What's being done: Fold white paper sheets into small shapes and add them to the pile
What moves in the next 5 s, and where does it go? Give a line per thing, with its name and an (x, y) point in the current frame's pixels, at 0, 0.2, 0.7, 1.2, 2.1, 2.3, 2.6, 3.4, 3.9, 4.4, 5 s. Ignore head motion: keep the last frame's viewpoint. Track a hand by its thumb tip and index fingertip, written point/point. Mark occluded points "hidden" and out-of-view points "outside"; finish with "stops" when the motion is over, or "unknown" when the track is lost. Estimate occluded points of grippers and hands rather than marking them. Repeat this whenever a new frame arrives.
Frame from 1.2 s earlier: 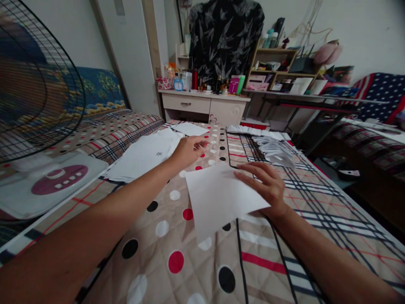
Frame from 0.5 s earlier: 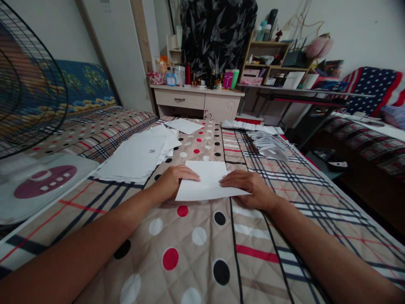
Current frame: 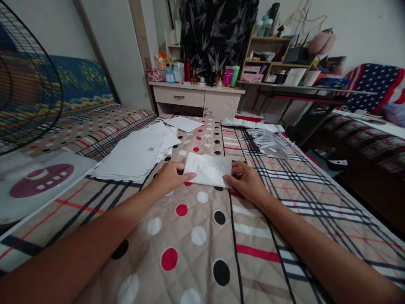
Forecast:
white paper sheet: (208, 171) (206, 172) (203, 163) (212, 167) (211, 167) (211, 168) (212, 168) (212, 168) (213, 169) (213, 169) (210, 175)
left hand: (195, 175)/(193, 176) (195, 176)/(192, 173) (195, 156)/(192, 157) (198, 157)/(195, 164) (196, 157)/(193, 158) (196, 158)/(192, 159) (197, 158)/(192, 159) (197, 158)/(189, 161) (197, 159)/(189, 161) (198, 159)/(187, 154) (195, 167)/(193, 158)
right hand: (225, 176)/(231, 182) (224, 177)/(229, 178) (218, 166)/(225, 165) (230, 158)/(230, 164) (232, 158)/(237, 162) (232, 157)/(239, 162) (233, 157)/(240, 162) (232, 157)/(240, 162) (234, 157)/(239, 162) (233, 157)/(240, 163) (226, 167)/(231, 165)

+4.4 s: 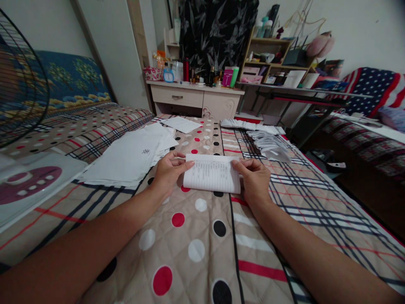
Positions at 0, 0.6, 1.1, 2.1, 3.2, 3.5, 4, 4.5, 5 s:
white paper sheet: (212, 174) (209, 180) (211, 182) (213, 180) (210, 182) (216, 182) (208, 182) (214, 164) (202, 162)
left hand: (196, 162)/(185, 158) (193, 171)/(190, 162) (195, 174)/(201, 177) (191, 190)/(202, 174) (203, 190)/(200, 168) (201, 191)/(201, 169) (189, 173)/(195, 164) (186, 173)/(198, 155) (185, 169)/(198, 165)
right hand: (233, 161)/(241, 167) (225, 171)/(232, 169) (226, 173)/(228, 173) (165, 239)/(191, 188) (197, 226)/(215, 185) (179, 196)/(191, 166) (214, 175)/(218, 158) (227, 163)/(225, 160) (225, 168)/(218, 157)

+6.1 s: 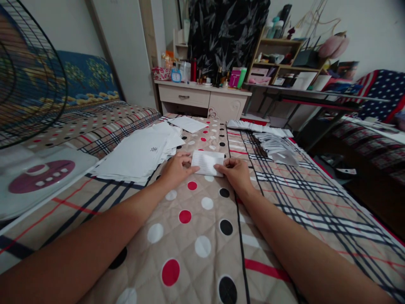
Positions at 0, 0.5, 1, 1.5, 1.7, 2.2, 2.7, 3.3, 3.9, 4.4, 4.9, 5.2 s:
white paper sheet: (208, 163) (208, 164) (207, 166) (209, 167) (209, 167) (211, 166) (211, 168) (211, 168) (211, 169) (206, 176) stops
left hand: (199, 167)/(196, 167) (198, 161)/(195, 166) (196, 160)/(194, 162) (197, 161)/(194, 166) (198, 163)/(194, 167) (199, 164)/(195, 168) (200, 164)/(196, 168) (199, 163)/(194, 164) (200, 164)/(188, 157) (195, 171)/(196, 162) (194, 171)/(196, 164) (193, 170)/(197, 170)
right hand: (215, 165)/(222, 170) (218, 161)/(220, 165) (220, 160)/(224, 163) (222, 159)/(227, 162) (223, 158)/(228, 161) (225, 158)/(229, 161) (225, 158)/(230, 162) (224, 158)/(230, 162) (224, 159)/(229, 163) (218, 168)/(223, 171) (219, 172)/(221, 173) (218, 171)/(221, 173)

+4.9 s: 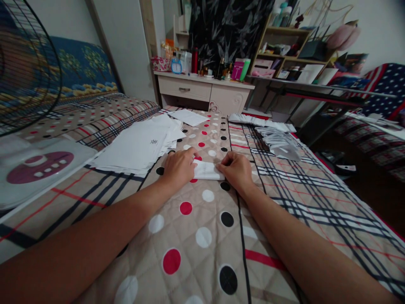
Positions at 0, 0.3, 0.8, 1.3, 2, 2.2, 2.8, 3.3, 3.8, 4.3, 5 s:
white paper sheet: (207, 171) (207, 171) (207, 171) (206, 171) (206, 170) (205, 172) (208, 167) (227, 147) (218, 136) (219, 141) (228, 140)
left hand: (195, 164)/(197, 158) (194, 163)/(198, 164) (198, 174)/(202, 167) (192, 180)/(201, 167) (192, 178)/(202, 168) (192, 180)/(201, 167) (195, 174)/(198, 157) (224, 156)/(219, 156) (221, 145)/(219, 148) (220, 153)/(219, 154) (208, 152)/(208, 157)
right hand: (220, 165)/(222, 167) (220, 165)/(222, 167) (220, 165)/(222, 166) (220, 162)/(223, 164) (168, 225)/(191, 180) (197, 216)/(213, 180) (211, 163)/(217, 158) (233, 147)/(237, 145) (224, 146)/(224, 149) (223, 150)/(226, 158) (235, 149)/(238, 157)

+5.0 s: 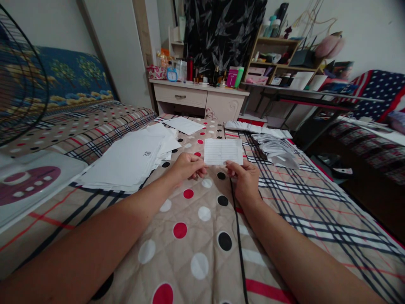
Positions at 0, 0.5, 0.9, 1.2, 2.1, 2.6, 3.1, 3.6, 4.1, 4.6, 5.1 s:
white paper sheet: (223, 152) (222, 151) (215, 153) (211, 155) (205, 154) (210, 160) (211, 152) (223, 154) (210, 168) (204, 176) (215, 157)
left hand: (204, 164)/(204, 169) (216, 163)/(212, 169) (215, 169)/(213, 171) (209, 169)/(208, 173) (199, 166)/(193, 171) (202, 169)/(196, 175) (213, 167)/(210, 172) (193, 156)/(194, 159) (208, 160)/(204, 159) (197, 151)/(198, 159) (216, 160)/(209, 170)
right hand: (231, 161)/(235, 170) (226, 161)/(228, 169) (216, 167)/(220, 175) (220, 171)/(220, 174) (239, 157)/(224, 164) (224, 164)/(220, 178) (214, 165)/(215, 173) (227, 164)/(229, 171) (218, 172)/(220, 178) (216, 167)/(217, 173) (226, 158)/(224, 161)

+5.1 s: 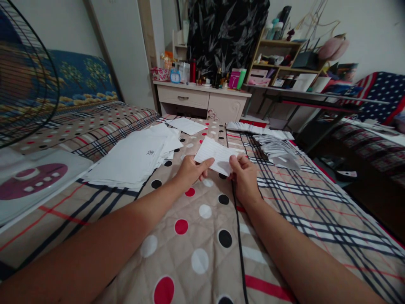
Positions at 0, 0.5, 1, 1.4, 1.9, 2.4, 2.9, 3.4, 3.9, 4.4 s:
white paper sheet: (216, 156) (219, 152) (232, 151) (211, 163) (217, 162) (217, 163) (217, 164) (217, 164) (218, 162) (223, 159)
left hand: (217, 160)/(210, 169) (206, 151)/(205, 164) (185, 141)/(187, 158) (202, 150)/(200, 159) (196, 144)/(201, 149) (197, 144)/(203, 151) (197, 145)/(203, 148) (199, 146)/(204, 149) (211, 163)/(210, 165) (209, 159)/(214, 152)
right hand: (227, 158)/(225, 161) (223, 161)/(225, 173) (235, 156)/(235, 168) (222, 162)/(223, 171) (225, 161)/(224, 162) (225, 161)/(224, 161) (225, 161)/(224, 162) (226, 161)/(224, 162) (227, 163)/(232, 152) (236, 163)/(230, 164)

